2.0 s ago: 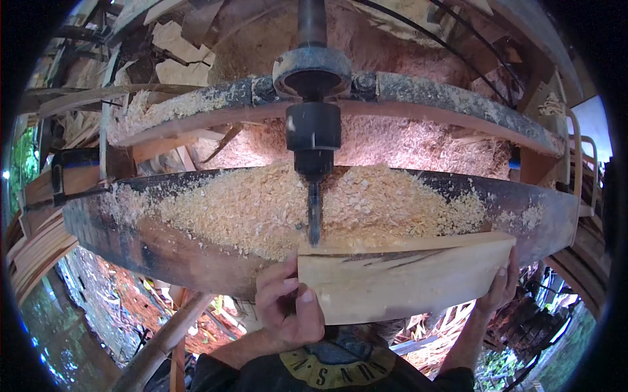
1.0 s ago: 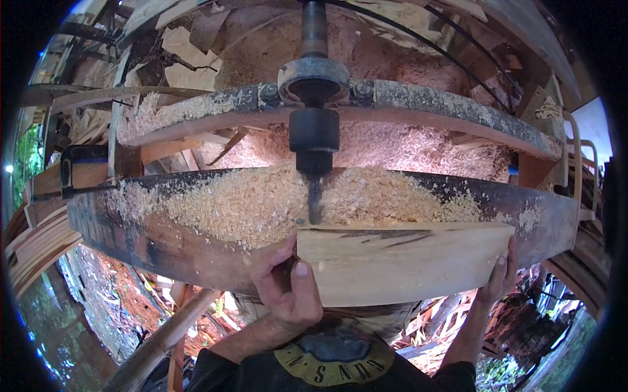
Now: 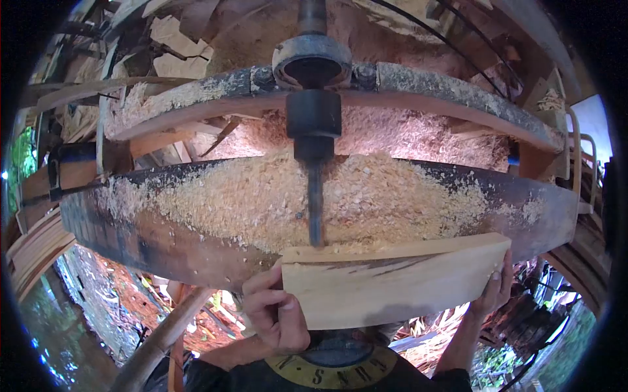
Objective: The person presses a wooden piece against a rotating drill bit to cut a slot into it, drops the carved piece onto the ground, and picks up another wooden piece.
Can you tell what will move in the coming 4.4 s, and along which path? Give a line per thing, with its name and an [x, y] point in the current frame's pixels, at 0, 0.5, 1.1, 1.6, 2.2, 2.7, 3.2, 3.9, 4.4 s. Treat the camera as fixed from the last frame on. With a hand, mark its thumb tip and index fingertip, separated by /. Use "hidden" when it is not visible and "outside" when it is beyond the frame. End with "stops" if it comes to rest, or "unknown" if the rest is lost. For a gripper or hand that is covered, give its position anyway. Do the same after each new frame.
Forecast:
pale wooden board with dark streak: [394, 284] [389, 284] [388, 281] [390, 278] [391, 275] [393, 270] [394, 261] [394, 280] [394, 281]
left hand: [288, 299]/[277, 293] [280, 296]/[270, 293] [277, 294]/[267, 289] [279, 291]/[267, 284] [281, 290]/[274, 286] [278, 282]/[270, 277] [272, 264]/[266, 255] [284, 296]/[284, 297] [290, 299]/[290, 301]
right hand: [500, 273]/[507, 252] [493, 277]/[506, 256] [495, 274]/[505, 252] [499, 269]/[507, 248] [501, 262]/[508, 241] [501, 256]/[506, 237] [502, 252]/[508, 231] [501, 259]/[507, 238] [504, 265]/[507, 247]

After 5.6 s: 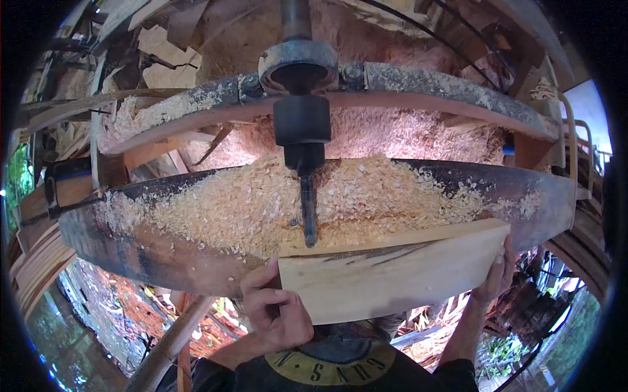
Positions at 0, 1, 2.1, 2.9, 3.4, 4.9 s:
pale wooden board with dark streak: [394, 275] [394, 261] [397, 280] [401, 271] [401, 282] [400, 277]
left hand: [286, 293]/[279, 293] [279, 271]/[270, 264] [302, 302]/[299, 306] [303, 291]/[299, 293] [304, 315]/[303, 316] [304, 309]/[301, 309]

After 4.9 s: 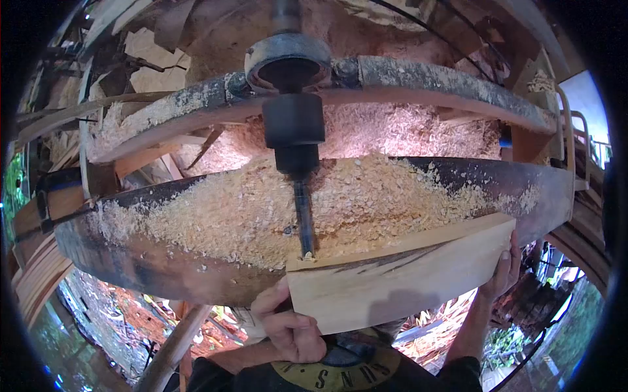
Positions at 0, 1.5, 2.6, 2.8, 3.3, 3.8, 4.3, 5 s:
pale wooden board with dark streak: [402, 279] [401, 278] [402, 274] [401, 270] [406, 260] stops
left hand: [304, 318]/[302, 318] [303, 318]/[304, 317] [301, 313]/[304, 310] [299, 312]/[303, 308] [306, 297]/[310, 293] [302, 307]/[306, 304] stops
right hand: [508, 253]/[513, 232] [503, 255]/[510, 236] [508, 246]/[512, 225] [506, 246]/[512, 226] [510, 239]/[516, 221] stops

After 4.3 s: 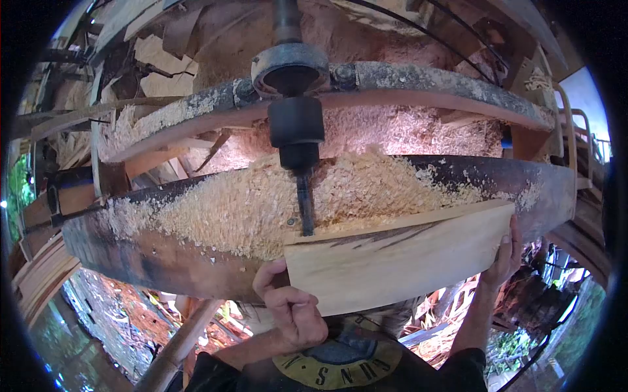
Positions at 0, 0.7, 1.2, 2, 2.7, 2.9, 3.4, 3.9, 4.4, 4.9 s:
pale wooden board with dark streak: [400, 259] [401, 256] [399, 255] [400, 254] [393, 256] [394, 259] [388, 264] [385, 268] [394, 269] [357, 277]
left hand: [300, 298]/[302, 293] [300, 293]/[303, 290] [300, 293]/[303, 290] [298, 290]/[303, 285] [285, 290]/[291, 286] [288, 297]/[296, 293] [285, 305]/[288, 301] [281, 306]/[286, 301] [300, 305]/[290, 293] [260, 309]/[254, 296]
right hand: [508, 237]/[513, 217] [507, 235]/[513, 218] [507, 236]/[511, 216] [507, 235]/[511, 216] [503, 239]/[508, 219] [504, 240]/[510, 219] [499, 242]/[504, 221] [497, 244]/[503, 224] [501, 222]/[502, 217] [476, 232]/[484, 224]

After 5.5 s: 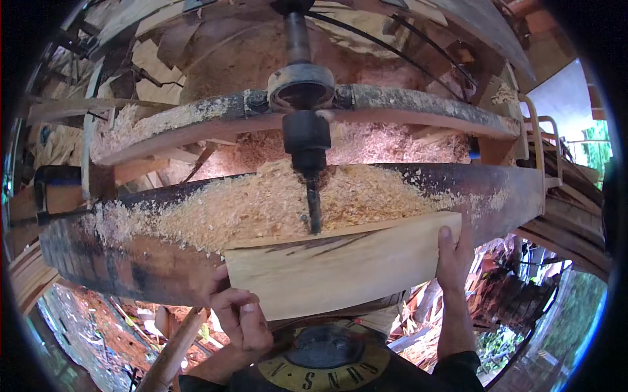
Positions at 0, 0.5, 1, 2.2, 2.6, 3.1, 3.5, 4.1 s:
pale wooden board with dark streak: [344, 268] [341, 269] [355, 264] [376, 258] [397, 258] [365, 264] [351, 263] [397, 261]
left hand: [250, 305]/[244, 293] [245, 311]/[241, 299] [264, 306]/[263, 296] [293, 298]/[299, 288] [324, 293]/[329, 282] [277, 302]/[278, 289] [256, 306]/[260, 295] [326, 294]/[334, 284]
right hand: [445, 228]/[463, 209] [442, 229]/[459, 209] [449, 224]/[465, 210] [465, 219]/[469, 213] [477, 223]/[479, 218] [457, 225]/[463, 212] [447, 227]/[461, 210] [478, 231]/[477, 227]

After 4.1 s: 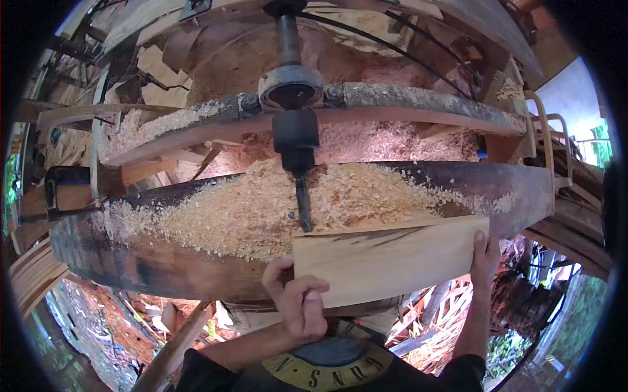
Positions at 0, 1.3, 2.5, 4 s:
pale wooden board with dark streak: [391, 262] [376, 257] [357, 256] [333, 256]
left hand: [313, 291]/[322, 282] [293, 291]/[298, 278] [268, 295]/[273, 278] [240, 293]/[244, 278]
right hand: [480, 232]/[479, 227] [474, 222]/[475, 220] [459, 222]/[464, 217] [449, 223]/[467, 202]

